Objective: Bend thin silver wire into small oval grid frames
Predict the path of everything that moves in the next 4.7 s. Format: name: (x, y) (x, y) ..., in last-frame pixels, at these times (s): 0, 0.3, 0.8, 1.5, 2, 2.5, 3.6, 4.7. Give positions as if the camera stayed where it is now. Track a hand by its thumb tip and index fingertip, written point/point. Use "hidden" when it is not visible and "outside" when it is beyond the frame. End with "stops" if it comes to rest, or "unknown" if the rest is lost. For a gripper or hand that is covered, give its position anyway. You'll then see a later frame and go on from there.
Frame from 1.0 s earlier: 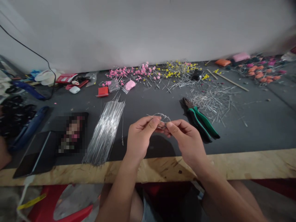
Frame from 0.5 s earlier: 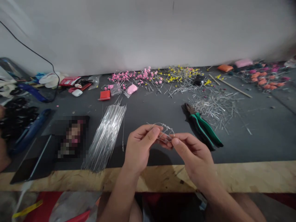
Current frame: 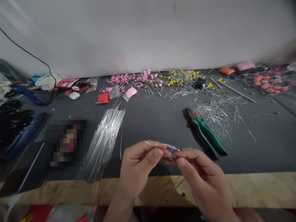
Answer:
small silver wire oval grid frame: (169, 152) (170, 150) (169, 148) (167, 144) (164, 141) (164, 143) (166, 141) (164, 141)
left hand: (159, 151)/(165, 148) (162, 150)/(168, 149) (162, 147)/(167, 146) (159, 141)/(161, 140) (157, 139)/(159, 140) (158, 140)/(158, 139) (160, 140)/(162, 139) (161, 140)/(161, 138)
right hand: (177, 161)/(175, 158) (178, 156)/(175, 157) (178, 151)/(176, 156) (177, 149)/(175, 154) (174, 147)/(173, 154) (170, 149)/(172, 154) (173, 144)/(172, 151) (173, 145)/(171, 150)

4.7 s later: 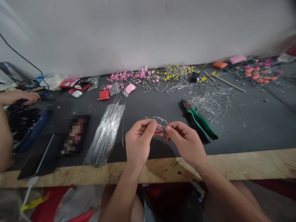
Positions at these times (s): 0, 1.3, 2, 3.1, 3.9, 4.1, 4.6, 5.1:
left hand: (155, 123)/(156, 122) (165, 129)/(164, 126) (164, 129)/(163, 127) (163, 128)/(162, 127) (166, 132)/(163, 120) (165, 132)/(162, 122) (164, 132)/(158, 127) (158, 126)/(160, 125)

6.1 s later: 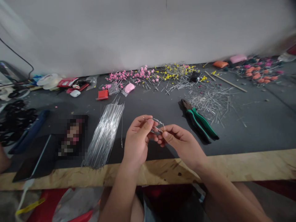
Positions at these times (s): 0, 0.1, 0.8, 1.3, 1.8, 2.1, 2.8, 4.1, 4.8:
small silver wire oval grid frame: (157, 126) (157, 126) (159, 127) (158, 130) (159, 129) (157, 128) (161, 122) (162, 122) (160, 124)
left hand: (154, 120)/(152, 119) (150, 119)/(152, 118) (150, 117)/(155, 120) (152, 117)/(156, 121) (152, 117)/(156, 123) (149, 120)/(155, 123) (161, 124)/(160, 122) (160, 122)/(159, 118) (154, 119)/(153, 122)
right hand: (162, 133)/(159, 135) (161, 133)/(159, 135) (163, 133)/(162, 136) (160, 138)/(157, 132) (161, 139)/(159, 139) (161, 134)/(165, 143) (166, 128)/(165, 134) stops

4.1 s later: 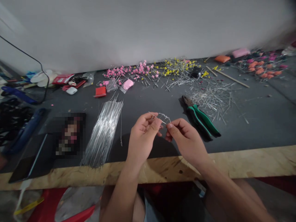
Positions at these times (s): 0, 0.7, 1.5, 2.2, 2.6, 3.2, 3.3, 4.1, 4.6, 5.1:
small silver wire oval grid frame: (162, 119) (160, 121) (160, 122) (169, 124) (155, 121) (158, 125) (158, 126) (158, 124) (161, 124) (162, 123)
left hand: (160, 119)/(159, 115) (154, 116)/(153, 119) (156, 119)/(154, 118) (168, 129)/(172, 127) (147, 115)/(145, 119) (154, 117)/(152, 122) (154, 117)/(153, 122) (153, 117)/(150, 121) (156, 118)/(154, 121) (157, 118)/(156, 121)
right hand: (168, 125)/(168, 131) (166, 126)/(166, 131) (165, 124)/(167, 132) (165, 126)/(169, 135) (169, 124)/(163, 124) (166, 135)/(162, 132) (166, 135)/(162, 134) (161, 131)/(161, 134) (163, 127)/(165, 135) (164, 126)/(161, 126)

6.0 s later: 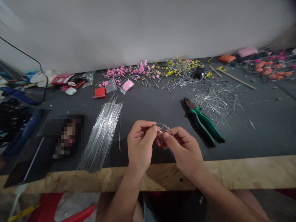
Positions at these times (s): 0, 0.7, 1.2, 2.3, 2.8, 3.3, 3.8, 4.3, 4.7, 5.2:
small silver wire oval grid frame: (163, 131) (174, 127) (171, 129) (160, 131) (160, 133) (159, 130) (159, 130) (160, 130) (159, 130) (159, 134)
left hand: (157, 127)/(155, 126) (160, 126)/(163, 127) (171, 130)/(164, 123) (156, 122)/(158, 125) (157, 123)/(159, 126) (154, 121)/(155, 123) (154, 121)/(155, 124) (155, 122)/(155, 124) (154, 121)/(156, 123) (154, 124)/(156, 125)
right hand: (163, 134)/(163, 140) (179, 123)/(178, 124) (172, 133)/(170, 127) (164, 146)/(158, 141) (165, 147)/(161, 145) (165, 142)/(161, 139) (165, 141)/(163, 140) (166, 139)/(164, 141) (164, 141)/(162, 140) (162, 145)/(166, 132)

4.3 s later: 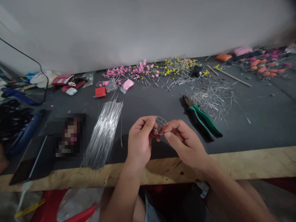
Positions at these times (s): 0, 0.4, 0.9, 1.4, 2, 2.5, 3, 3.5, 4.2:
right hand: (166, 133)/(165, 135) (164, 135)/(163, 135) (163, 138)/(167, 126) (161, 134)/(164, 131) (160, 132)/(161, 133) (162, 130)/(160, 130) (164, 126)/(164, 127) (164, 124)/(164, 126) (168, 123)/(167, 123)

